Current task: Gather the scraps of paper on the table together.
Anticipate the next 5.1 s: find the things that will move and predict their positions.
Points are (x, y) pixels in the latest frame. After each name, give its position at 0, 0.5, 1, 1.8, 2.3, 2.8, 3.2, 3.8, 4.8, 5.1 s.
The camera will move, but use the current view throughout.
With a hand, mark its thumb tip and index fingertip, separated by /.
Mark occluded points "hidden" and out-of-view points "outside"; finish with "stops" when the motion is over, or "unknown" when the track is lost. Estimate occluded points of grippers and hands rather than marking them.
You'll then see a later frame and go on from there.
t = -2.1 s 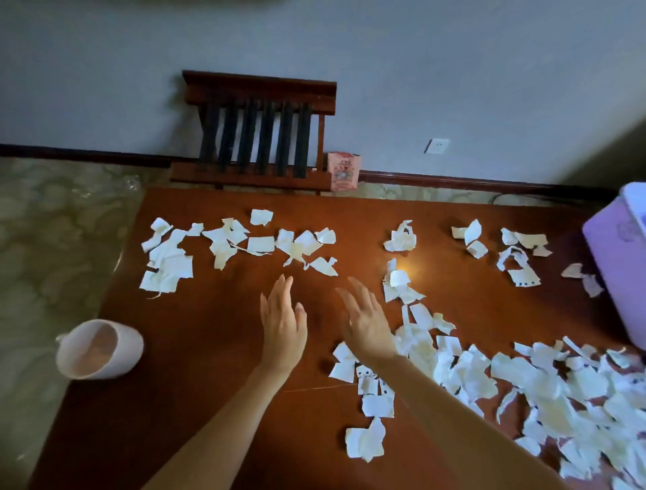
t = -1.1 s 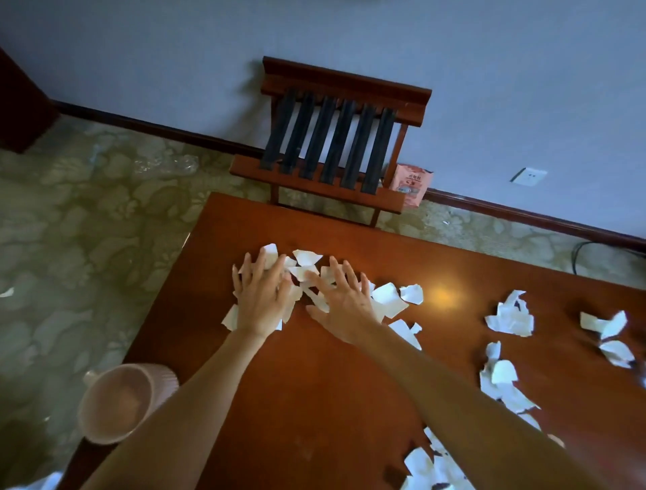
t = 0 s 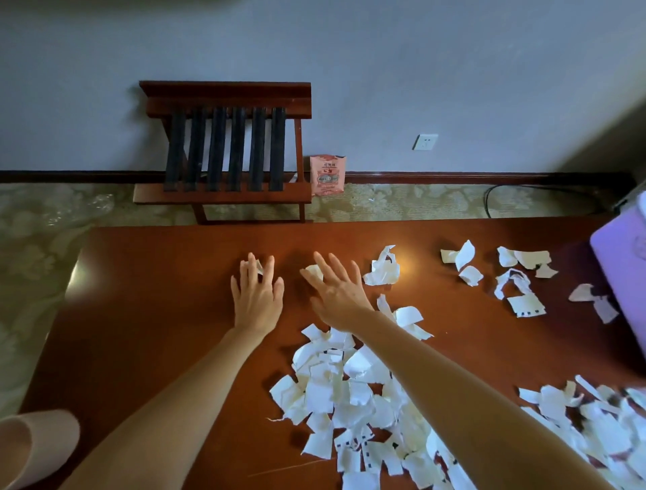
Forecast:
pile of torn white paper scraps: (348, 389) (392, 390) (446, 416) (490, 413) (493, 416) (528, 441) (545, 465) (523, 437) (549, 433) (593, 475)
left hand: (278, 277)/(268, 254) (395, 289)/(398, 264) (464, 282)/(465, 258) (541, 369)/(512, 338) (513, 345)/(498, 318) (481, 369)/(474, 340) (305, 406)/(295, 372) (354, 366)/(344, 329) (431, 461)/(426, 418) (484, 473)/(486, 425)
right hand: (311, 292)/(300, 264) (407, 301)/(401, 279) (523, 304)/(517, 286) (548, 347)/(521, 349) (567, 320)/(568, 302) (577, 382)/(558, 360) outside/(338, 446) (405, 446)/(403, 413) outside/(465, 454) outside

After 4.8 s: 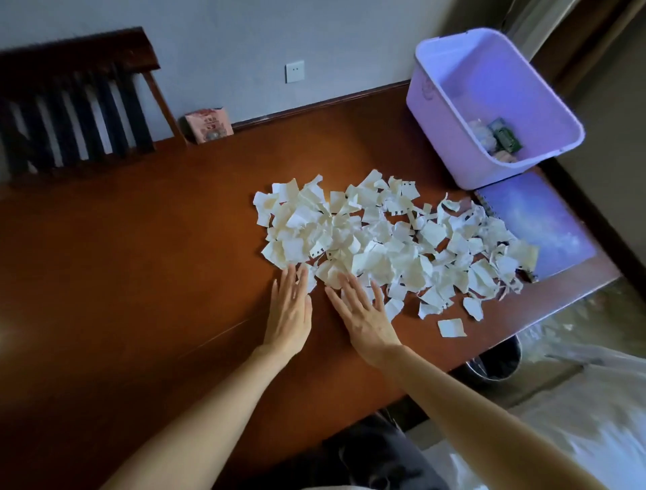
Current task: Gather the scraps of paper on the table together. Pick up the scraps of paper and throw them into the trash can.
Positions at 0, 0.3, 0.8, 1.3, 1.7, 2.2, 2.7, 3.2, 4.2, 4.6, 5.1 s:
pile of torn white paper scraps: (378, 242) (388, 244) (402, 249) (395, 245) (396, 254) (417, 277) (401, 273) (407, 281) stops
handful of white paper scraps: hidden hidden hidden hidden hidden (424, 236) (418, 221) (442, 182) (511, 324) (482, 343) (474, 350)
left hand: (306, 299)/(304, 275) (336, 284)/(331, 252) (470, 341)/(459, 285) (463, 310)/(457, 273) (443, 286)/(432, 265) (457, 274)/(457, 251) (440, 257)/(438, 244) (457, 224)/(460, 233) (541, 340)/(545, 351) (509, 340)/(502, 345) (504, 340)/(495, 342)
right hand: (364, 331)/(333, 286) (393, 313)/(396, 276) (506, 286)/(528, 254) (486, 285)/(483, 256) (469, 260)/(467, 241) (490, 255)/(486, 241) (474, 249)/(476, 236) (499, 212)/(496, 221) (572, 362)/(569, 361) (530, 358)/(537, 365) (525, 360)/(522, 353)

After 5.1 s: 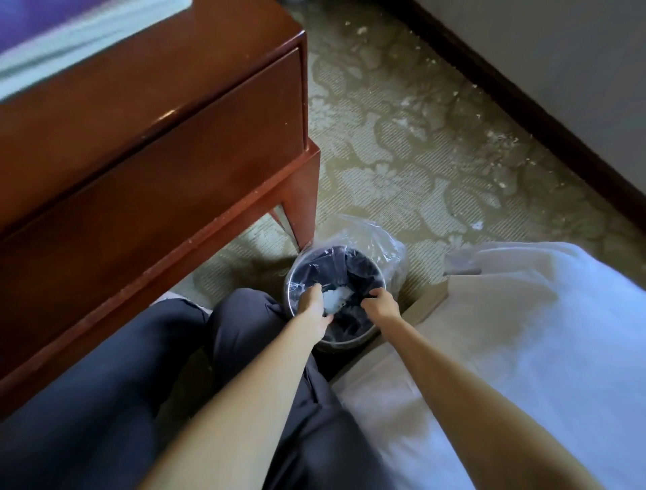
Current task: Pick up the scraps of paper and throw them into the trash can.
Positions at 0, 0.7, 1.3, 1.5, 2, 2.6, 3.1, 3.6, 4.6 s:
handful of white paper scraps: hidden hidden hidden hidden outside outside hidden hidden (340, 301)
right hand: (365, 303)/(371, 291) (67, 222)/(34, 148) outside outside outside outside unknown

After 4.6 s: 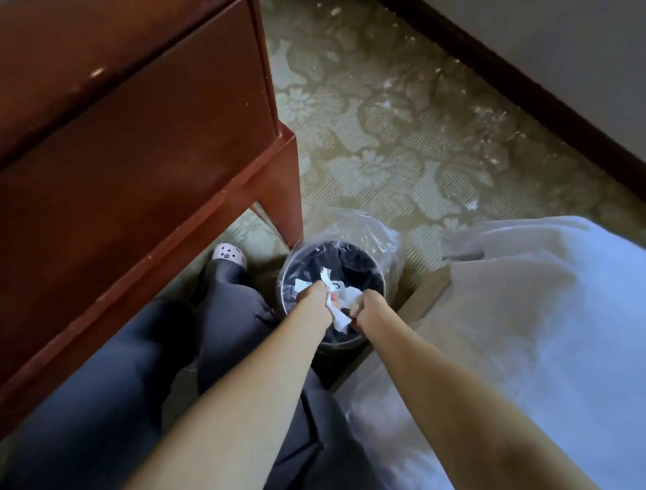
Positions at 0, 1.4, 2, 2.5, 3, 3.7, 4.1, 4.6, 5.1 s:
handful of white paper scraps: hidden hidden outside hidden hidden (335, 325) (341, 302) (341, 308) hidden

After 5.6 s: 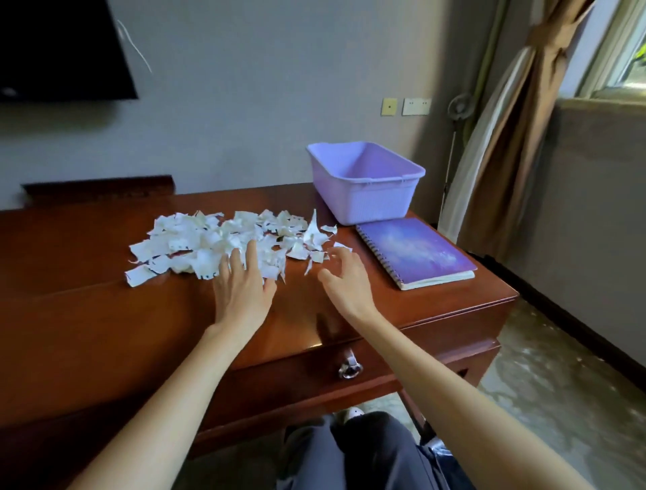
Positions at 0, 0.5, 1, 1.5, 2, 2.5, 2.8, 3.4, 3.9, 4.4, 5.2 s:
pile of torn white paper scraps: (227, 242) (239, 243) (235, 242) (234, 240) (233, 234) (212, 239) stops
handful of white paper scraps: hidden (258, 262) (259, 253) (257, 249) (259, 240) (280, 209) (363, 217) (518, 448) (498, 489) outside hidden
left hand: (270, 273)/(248, 236) (241, 261)/(216, 241) (228, 253)/(221, 239) (246, 255)/(227, 239) (226, 229)/(214, 216) (237, 209)/(240, 212) (331, 225)/(334, 227) (496, 423)/(501, 429) (485, 478)/(492, 478) (478, 448)/(469, 462) (370, 259)/(379, 266)
right hand: (320, 270)/(327, 250) (262, 266)/(277, 243) (284, 248)/(286, 245) (269, 250)/(283, 242) (296, 235)/(298, 239) (317, 215)/(320, 227) (386, 228)/(384, 234) (532, 471)/(547, 482) outside outside (401, 277)/(392, 269)

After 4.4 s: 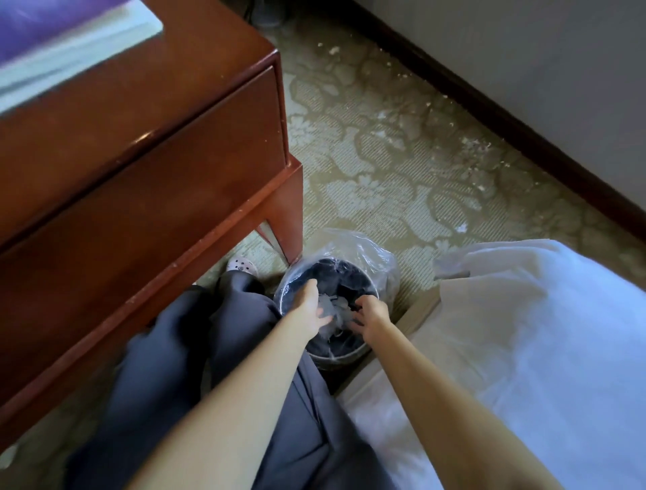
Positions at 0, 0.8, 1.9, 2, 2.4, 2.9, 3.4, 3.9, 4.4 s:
handful of white paper scraps: hidden hidden hidden hidden hidden hidden hidden (353, 285) (338, 295)

